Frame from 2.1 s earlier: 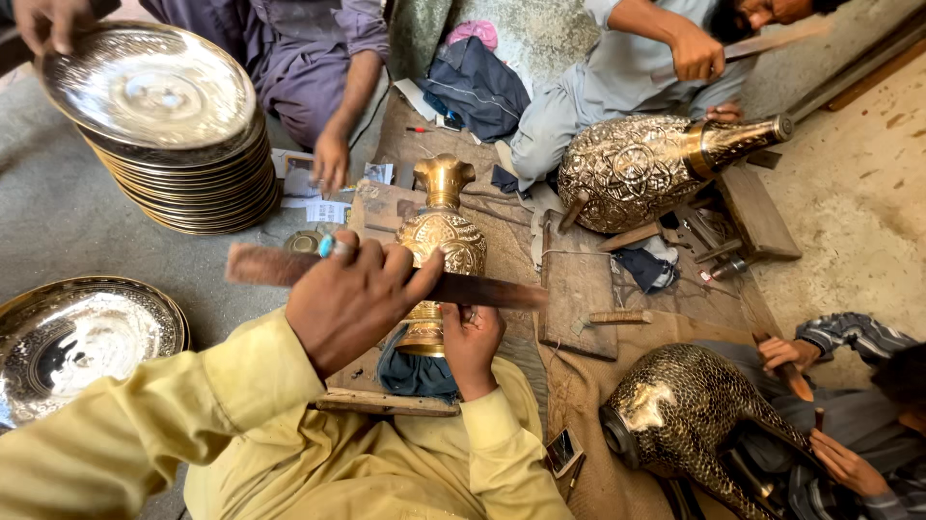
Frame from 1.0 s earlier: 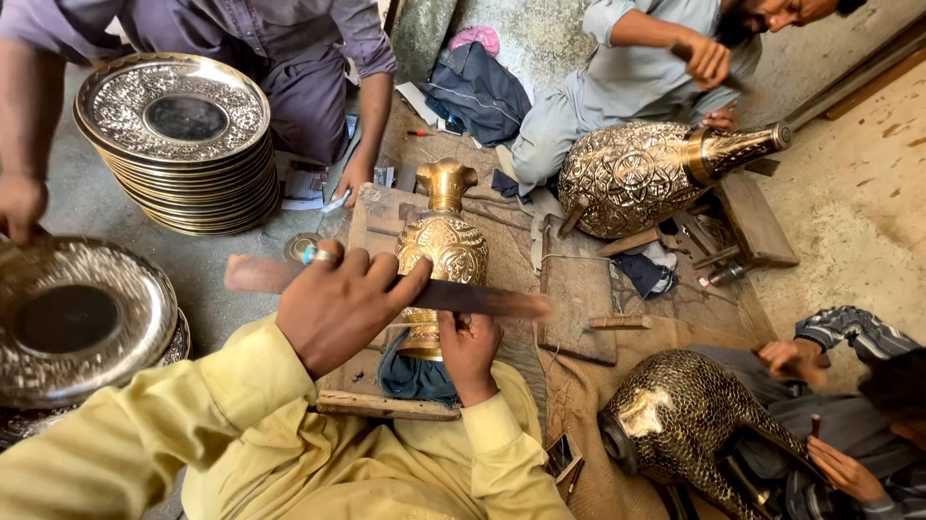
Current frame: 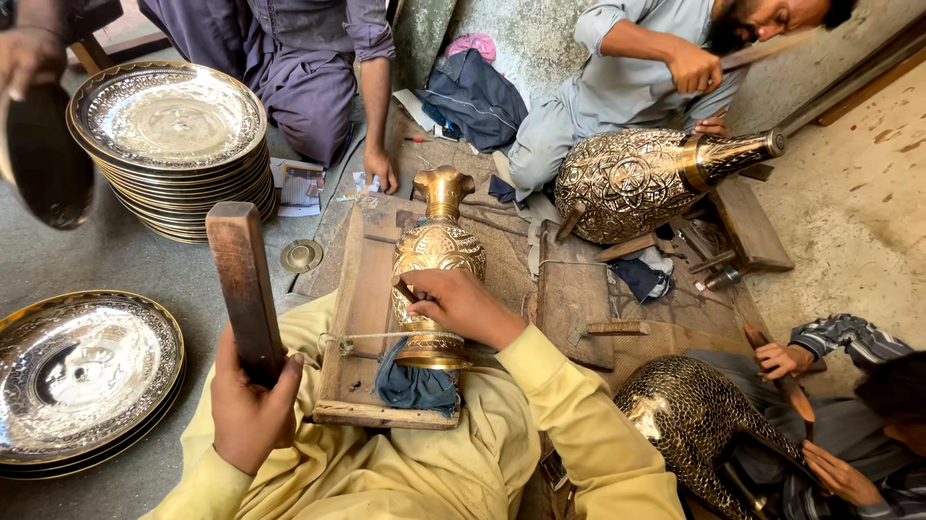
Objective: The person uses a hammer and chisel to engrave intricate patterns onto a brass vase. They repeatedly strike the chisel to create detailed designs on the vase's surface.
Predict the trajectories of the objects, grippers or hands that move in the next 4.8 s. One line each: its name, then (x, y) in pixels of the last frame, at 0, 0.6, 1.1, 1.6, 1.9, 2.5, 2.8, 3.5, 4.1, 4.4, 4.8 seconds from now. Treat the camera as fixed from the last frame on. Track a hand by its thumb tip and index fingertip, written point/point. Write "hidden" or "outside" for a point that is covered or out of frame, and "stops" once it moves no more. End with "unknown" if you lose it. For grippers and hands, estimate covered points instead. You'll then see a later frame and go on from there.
flat wooden mallet stick: (252, 306) (287, 399) (288, 428) (289, 459) (289, 459) (277, 421) (223, 339) (327, 229) (331, 160) (336, 164) (320, 153)
small metal chisel: (408, 293) (474, 259) (503, 278) (512, 284) (509, 282) (501, 237) (466, 191) (422, 184) stops
left hand: (297, 357)/(257, 308) (294, 447)/(276, 404) outside/(460, 512) (197, 377)/(193, 363) (240, 437)/(229, 381) (276, 437)/(266, 411) (237, 373)/(223, 331) (295, 258)/(321, 229) (318, 205)/(320, 168) (315, 206)/(322, 170) (320, 197)/(323, 168)
right hand: (408, 310)/(401, 279) (455, 270)/(461, 246) (489, 284)/(499, 262) (497, 289)/(506, 270) (496, 289)/(503, 269) (489, 244)/(491, 231) (456, 205)/(458, 187) (420, 198)/(410, 182) stops

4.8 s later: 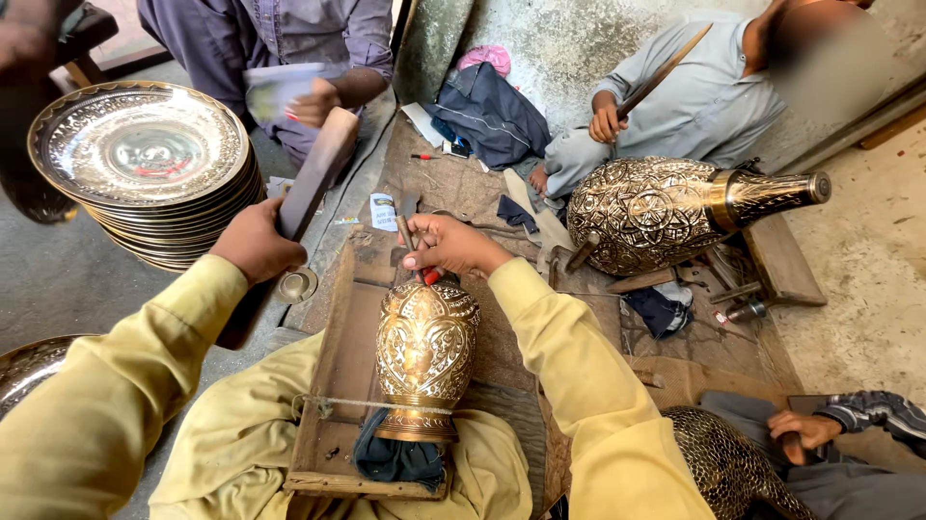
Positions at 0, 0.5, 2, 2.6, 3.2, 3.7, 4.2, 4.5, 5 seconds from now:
flat wooden mallet stick: (294, 220) (284, 218) (308, 211) (307, 244) (297, 221) (296, 216) (266, 216) (307, 245) (304, 237)
left hand: (297, 262)/(302, 226) (293, 260)/(294, 225) (298, 263)/(308, 210) (291, 257)/(303, 210) (289, 262)/(298, 226) (294, 269)/(294, 227) (288, 257)/(276, 215) (290, 278)/(298, 237) (290, 275)/(296, 230)

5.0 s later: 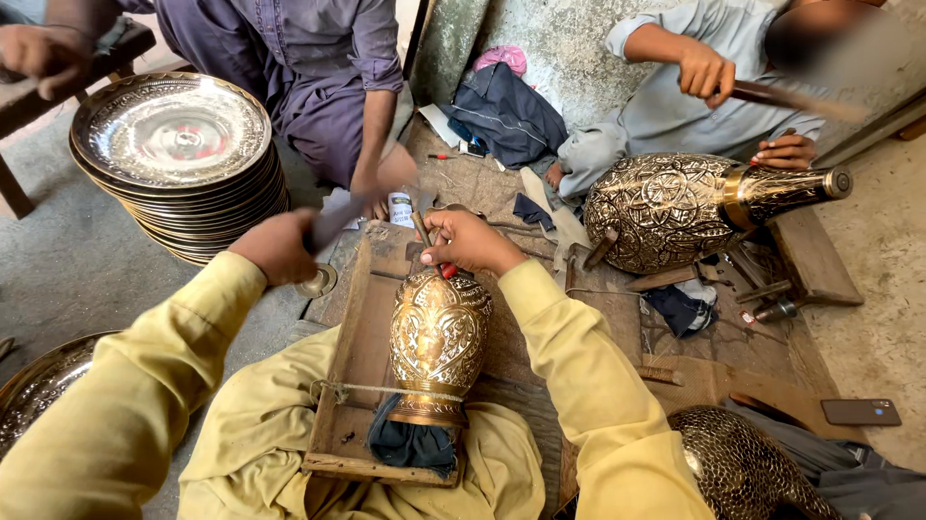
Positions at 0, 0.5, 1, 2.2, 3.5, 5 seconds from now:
flat wooden mallet stick: (326, 225) (307, 202) (332, 210) (338, 188) (352, 211) (346, 242)
small metal chisel: (425, 237) (431, 234) (431, 233) (436, 230) (440, 231) (468, 225)
left hand: (312, 262)/(319, 220) (328, 239)/(318, 207) (317, 247)/(334, 208) (328, 232)/(340, 187) (340, 224)/(367, 196) (324, 285)/(335, 222)
right hand: (424, 260)/(418, 242) (428, 254)/(424, 237) (429, 255)/(425, 236) (431, 250)/(426, 228) (432, 253)/(433, 235) (453, 240)/(461, 227)

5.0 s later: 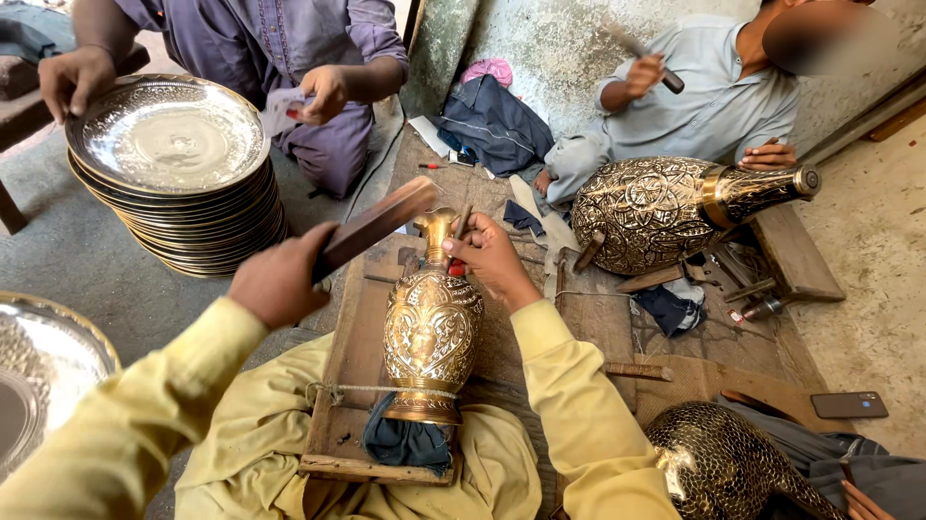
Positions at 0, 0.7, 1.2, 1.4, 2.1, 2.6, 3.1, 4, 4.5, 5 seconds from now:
flat wooden mallet stick: (340, 248) (305, 280) (308, 264) (308, 254) (317, 215) (323, 202) (334, 198) (351, 220) (361, 214) (375, 215)
small metal chisel: (460, 230) (418, 244) (419, 244) (420, 244) (426, 241) (431, 242) (434, 241) (442, 243) (448, 244) (455, 247)
left hand: (320, 291)/(329, 229) (299, 326)/(291, 266) (300, 290)/(304, 244) (312, 280)/(312, 227) (332, 249)/(318, 199) (337, 240)/(322, 188) (348, 235)/(330, 179) (334, 233)/(368, 204) (352, 226)/(374, 211) (370, 216)/(389, 211)
right hand: (446, 244)/(453, 232) (420, 270)/(405, 243) (419, 273)/(414, 251) (417, 271)/(414, 251) (423, 265)/(418, 238) (426, 265)/(423, 242) (429, 265)/(426, 242) (433, 265)/(434, 246) (435, 264)/(438, 244) (440, 263)/(444, 243)

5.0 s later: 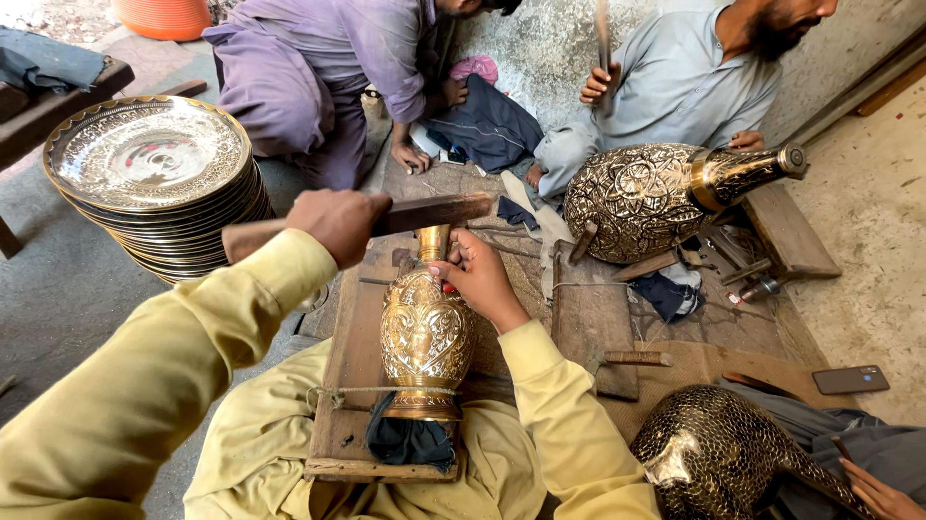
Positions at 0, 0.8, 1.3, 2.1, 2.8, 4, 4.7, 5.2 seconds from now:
flat wooden mallet stick: (362, 222) (371, 215) (369, 211) (360, 308) (346, 295) (438, 165) (423, 160) (417, 159)
small metal chisel: (444, 248) (451, 248) (453, 247) (481, 350) (516, 293) (476, 245) stops
left hand: (357, 224)/(375, 218) (378, 213)/(389, 211) (370, 219)/(389, 210) (378, 313)/(381, 303) (369, 327)/(354, 296) (456, 177)/(453, 173) (442, 170)/(438, 168) (433, 171)/(425, 171)
right hand: (430, 266)/(433, 246) (434, 266)/(441, 246) (435, 266)/(446, 245) (471, 362)/(479, 327) (502, 295)/(512, 279) (454, 248)/(472, 246) stops

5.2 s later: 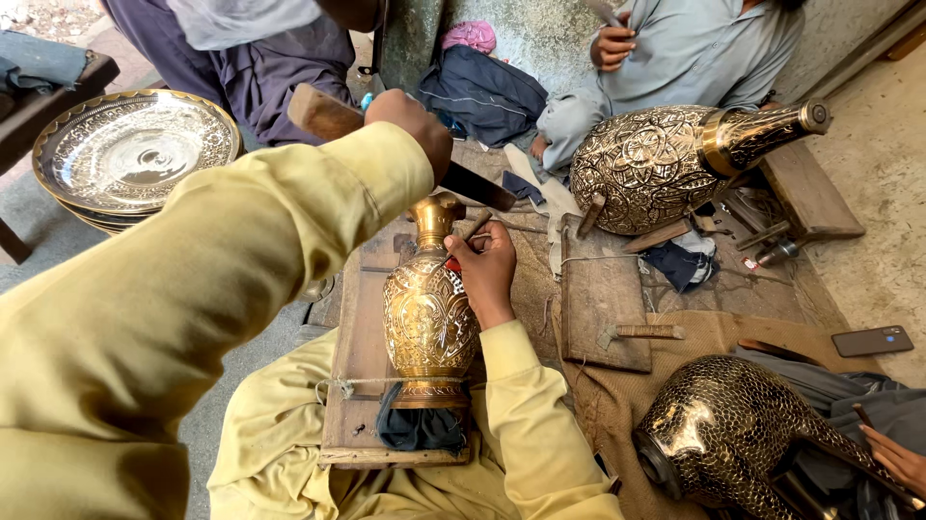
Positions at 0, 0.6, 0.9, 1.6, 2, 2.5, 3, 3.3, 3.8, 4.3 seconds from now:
flat wooden mallet stick: (405, 147) (422, 140) (423, 148) (415, 142) (394, 154) (394, 157) (416, 139) (426, 137) (417, 134) (398, 142)
small metal chisel: (472, 233) (469, 232) (467, 229) (461, 228) (460, 227) (459, 227) (460, 224) (459, 226) (455, 224) (450, 223)
left hand: (422, 159)/(414, 160) (430, 152)/(426, 151) (427, 158)/(425, 156) (412, 152)/(414, 154) (406, 159)/(405, 160) (406, 162)/(407, 160) (411, 149)/(417, 144) (410, 157)/(412, 155) (396, 155)/(400, 152) (368, 170)/(383, 155)
right hand: (449, 236)/(465, 234) (447, 238)/(463, 234) (445, 239)/(459, 231) (440, 237)/(455, 227) (438, 238)/(453, 227) (438, 240)/(451, 225) (439, 238)/(453, 226) (435, 238)/(450, 226) (433, 239)/(445, 224) (431, 240)/(443, 226)

